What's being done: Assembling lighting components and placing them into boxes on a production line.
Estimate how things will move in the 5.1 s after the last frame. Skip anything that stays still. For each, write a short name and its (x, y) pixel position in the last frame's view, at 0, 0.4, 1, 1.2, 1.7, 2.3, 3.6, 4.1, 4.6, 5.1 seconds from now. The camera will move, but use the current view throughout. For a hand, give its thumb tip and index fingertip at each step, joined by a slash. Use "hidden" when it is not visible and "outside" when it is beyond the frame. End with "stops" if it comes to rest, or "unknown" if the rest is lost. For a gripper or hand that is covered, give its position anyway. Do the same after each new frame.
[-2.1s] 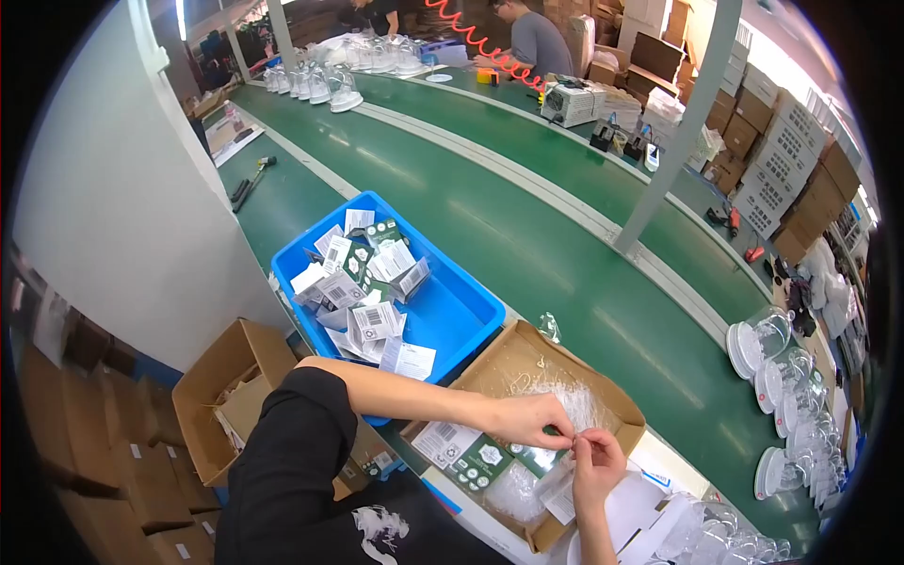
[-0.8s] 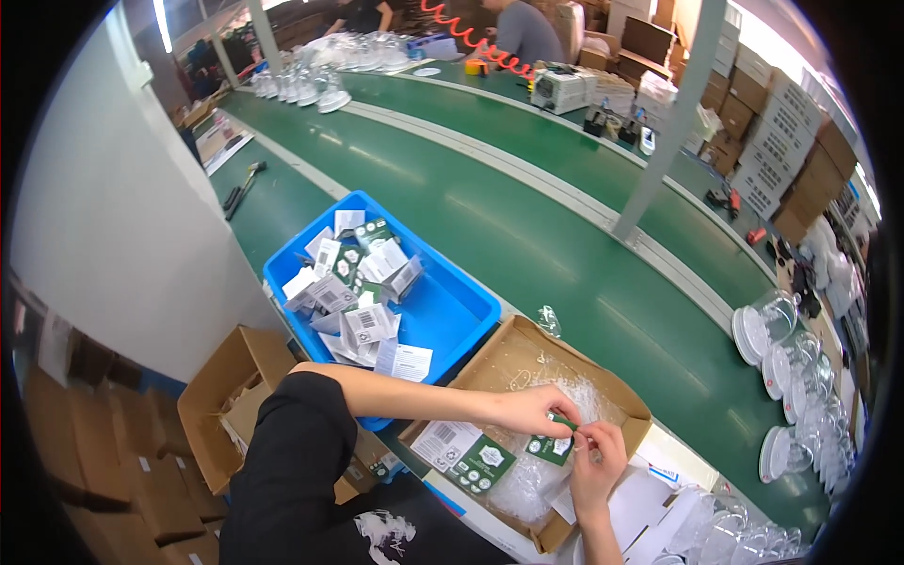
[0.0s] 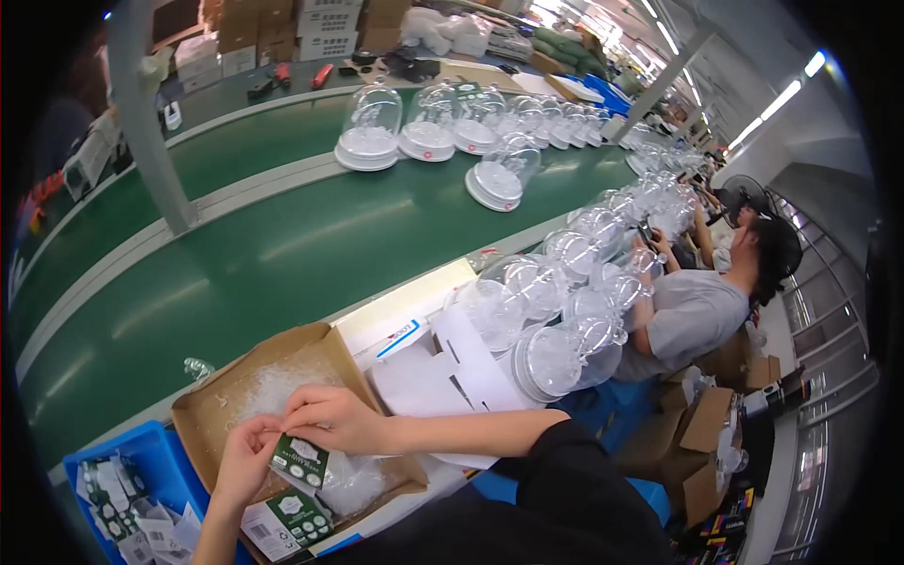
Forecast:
green and white folded hang tag: (299, 460) (299, 468) (299, 466) (295, 469) (310, 450) (302, 439) stops
left hand: (284, 435)/(289, 429) (281, 435)/(283, 434) (283, 442)/(285, 441) (276, 439)/(277, 442) (276, 441)/(278, 453) (267, 433)/(266, 439) (285, 423)/(289, 416) (286, 431)/(286, 423) unknown
right hand: (296, 436)/(287, 429) (296, 442)/(290, 436) (297, 444)/(290, 436) (301, 456)/(292, 447) (298, 404)/(287, 401) (292, 400)/(283, 396) (309, 413)/(295, 406) (309, 420)/(296, 414) (305, 423)/(294, 414) (306, 425)/(299, 420)

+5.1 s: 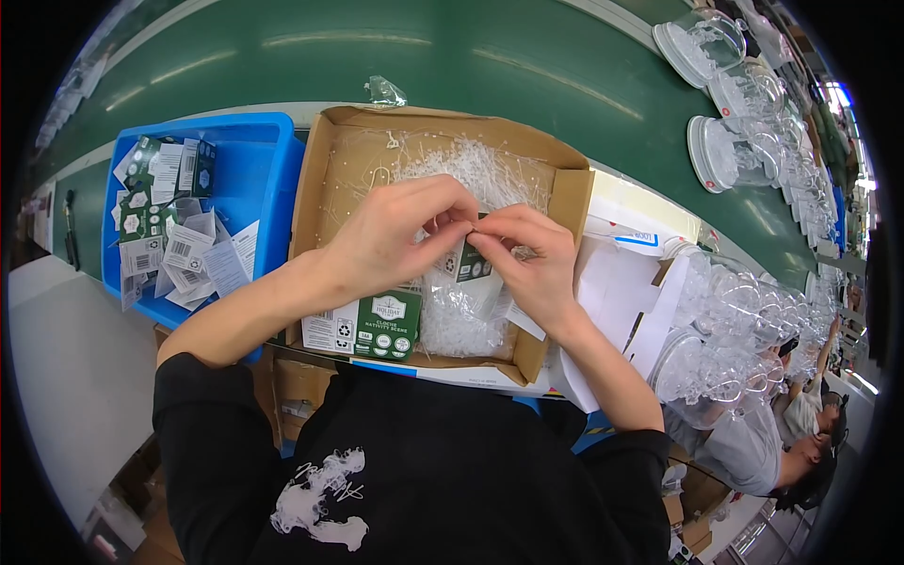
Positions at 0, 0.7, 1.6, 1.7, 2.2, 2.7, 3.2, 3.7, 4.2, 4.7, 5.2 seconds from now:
green and white folded hang tag: (468, 257) (461, 259) (431, 250) (429, 246) (301, 119) hidden hidden hidden hidden hidden (256, 176)
green and white folded hang tag: (360, 323) (360, 323) (360, 323) (360, 323) (360, 323) (360, 323) (360, 323) (365, 316) (354, 290) (350, 252) (422, 281)
left hand: (462, 231)/(466, 218) (451, 243)/(453, 234) (429, 221)/(428, 216) (426, 215)/(424, 209) (231, 123)/(234, 103) (313, 205)/(322, 158) (366, 292)/(366, 265) (358, 294)/(366, 271) (346, 241)/(352, 223) (362, 197)/(375, 194) (396, 239)/(401, 212)
right hand: (478, 238)/(476, 227) (468, 244)/(468, 232) (460, 233)/(470, 230) (466, 225)/(475, 221) (438, 227)/(456, 196) (450, 213)/(451, 209) (469, 208)/(468, 202) (471, 211)/(479, 206) (487, 206)/(490, 205) (477, 213)/(481, 208) (465, 230)/(462, 231)

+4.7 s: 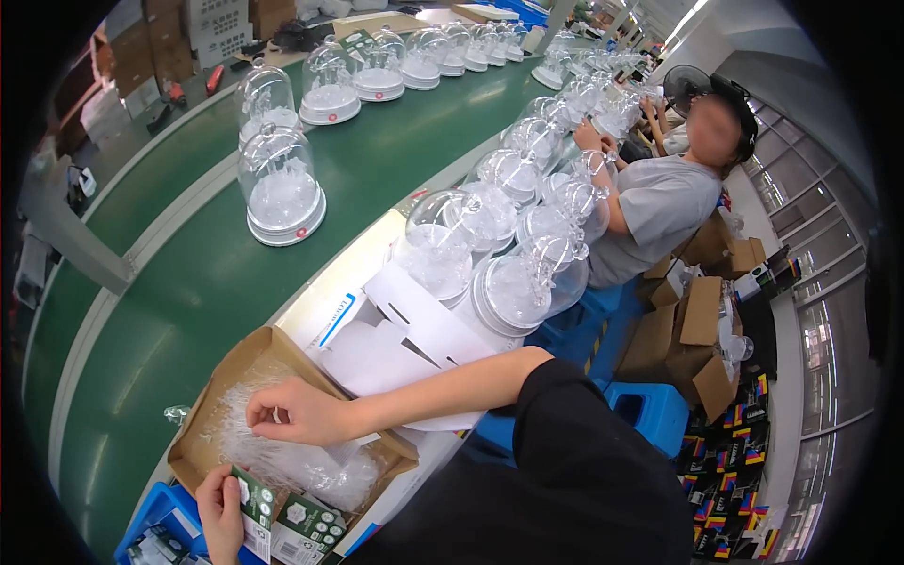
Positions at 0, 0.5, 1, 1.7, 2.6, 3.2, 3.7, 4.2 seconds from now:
green and white folded hang tag: (253, 511) (280, 494) (253, 467) (263, 469) (216, 393) (253, 416) (257, 421) (260, 424)
left hand: (229, 478)/(233, 467) (266, 478)/(250, 463) (239, 472)/(224, 449) (260, 478)/(230, 453) (202, 399)/(202, 380) (249, 392)/(250, 386) (254, 400)/(254, 384) (255, 404)/(255, 389)
right hand: (258, 432)/(258, 425) (262, 448)/(264, 449) (255, 434)/(261, 430) (277, 476)/(276, 473) (259, 403)/(260, 400) (268, 370)/(261, 366) (266, 370)/(260, 365) (264, 378)/(260, 374)

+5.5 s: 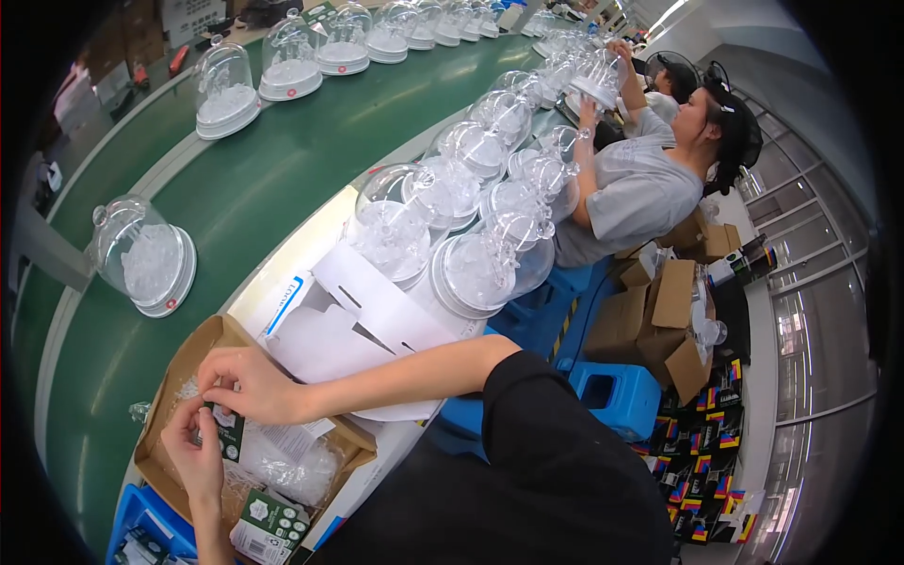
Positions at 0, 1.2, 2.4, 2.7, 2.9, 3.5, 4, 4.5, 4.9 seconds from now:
green and white folded hang tag: (223, 429) (204, 418) (205, 390) (202, 377) (205, 366) (217, 393) (209, 397) (201, 401) (211, 394)
left hand: (203, 409)/(203, 397) (178, 383)/(202, 371) (200, 390)/(204, 397) (192, 391)/(197, 390) (178, 385)/(189, 385) (208, 394)/(209, 392) (203, 394)/(193, 379) (200, 400)/(172, 368) (195, 401)/(165, 370)
right hand: (211, 396)/(211, 394) (210, 387)/(209, 388) (223, 380)/(211, 373) (222, 374)/(212, 377) (223, 377)/(211, 380) (229, 394)/(218, 389) (217, 389)/(211, 384) (209, 398)/(205, 392) (206, 400)/(206, 394)

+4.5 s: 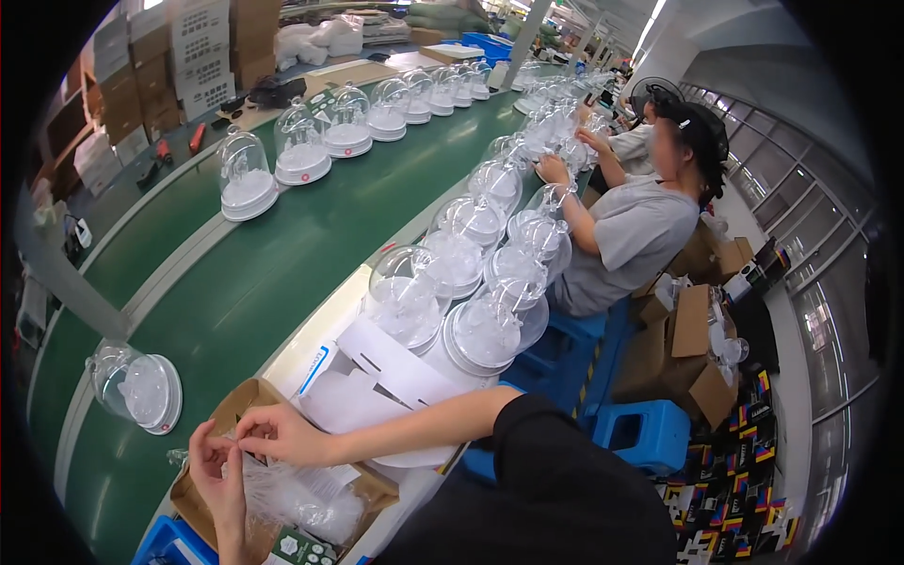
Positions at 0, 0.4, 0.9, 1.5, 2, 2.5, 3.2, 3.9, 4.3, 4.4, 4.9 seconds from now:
green and white folded hang tag: (237, 449) (247, 444) (249, 447) (251, 449) (250, 452) (249, 462) (250, 462) (251, 462) (222, 470) (215, 472) (177, 481)
left hand: (236, 449)/(211, 420) (231, 450)/(204, 421) (241, 450)/(216, 423) (237, 454)/(232, 446) (234, 455)/(224, 444) (227, 455)/(214, 441) (224, 456)/(212, 440) (224, 453)/(213, 437) (252, 440)/(221, 408) (263, 439)/(242, 408) (170, 480)/(152, 455)
right hand: (244, 447)/(241, 442) (242, 448)/(242, 443) (248, 444)/(246, 439) (247, 447)/(245, 443) (245, 451)/(243, 447) (243, 449)/(241, 445) (241, 450)/(243, 448) (238, 445)/(242, 446) (249, 415)/(247, 418) (253, 408)/(250, 413) (161, 430)/(165, 433)

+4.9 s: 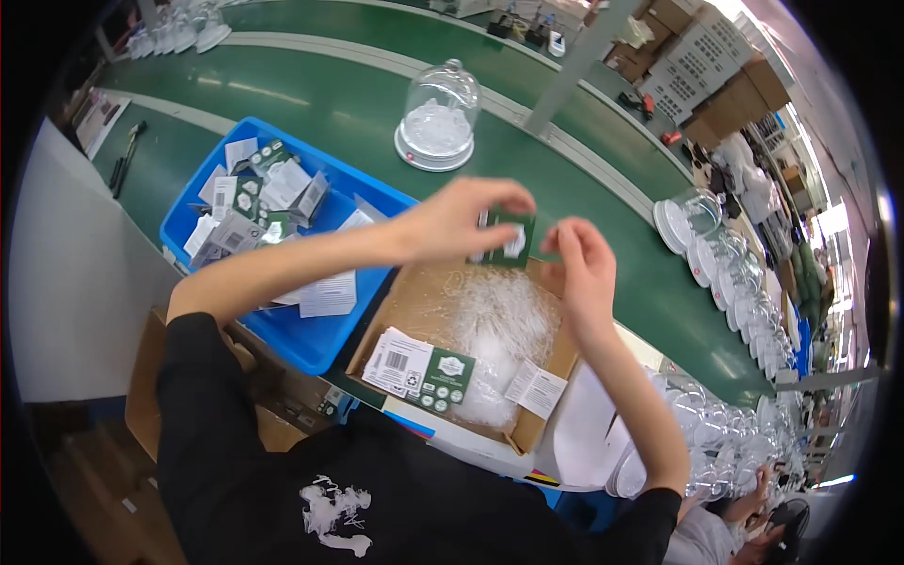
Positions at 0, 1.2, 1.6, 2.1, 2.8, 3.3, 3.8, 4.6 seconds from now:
green and white folded hang tag: (504, 237) (424, 85) (403, 89) (375, 76) hidden hidden hidden hidden
clear glass dome with white base: (438, 120) (438, 120) (438, 120) (406, 109) (518, 60) (486, 51) (568, 75) hidden
left hand: (515, 234)/(531, 210) (443, 64)/(448, 56) (430, 63)/(433, 57) (419, 56)/(419, 50) (526, 38)/(537, 32) (477, 26)/(483, 5) (452, 176)/(486, 147) (472, 316)/(478, 308)
right hand: (563, 224)/(553, 225) (448, 62)/(454, 66) (438, 65)/(446, 66) (538, 201)/(554, 184) (554, 244)/(590, 215) (526, 226)/(571, 202) (516, 215)/(537, 199) (527, 332)/(536, 321)

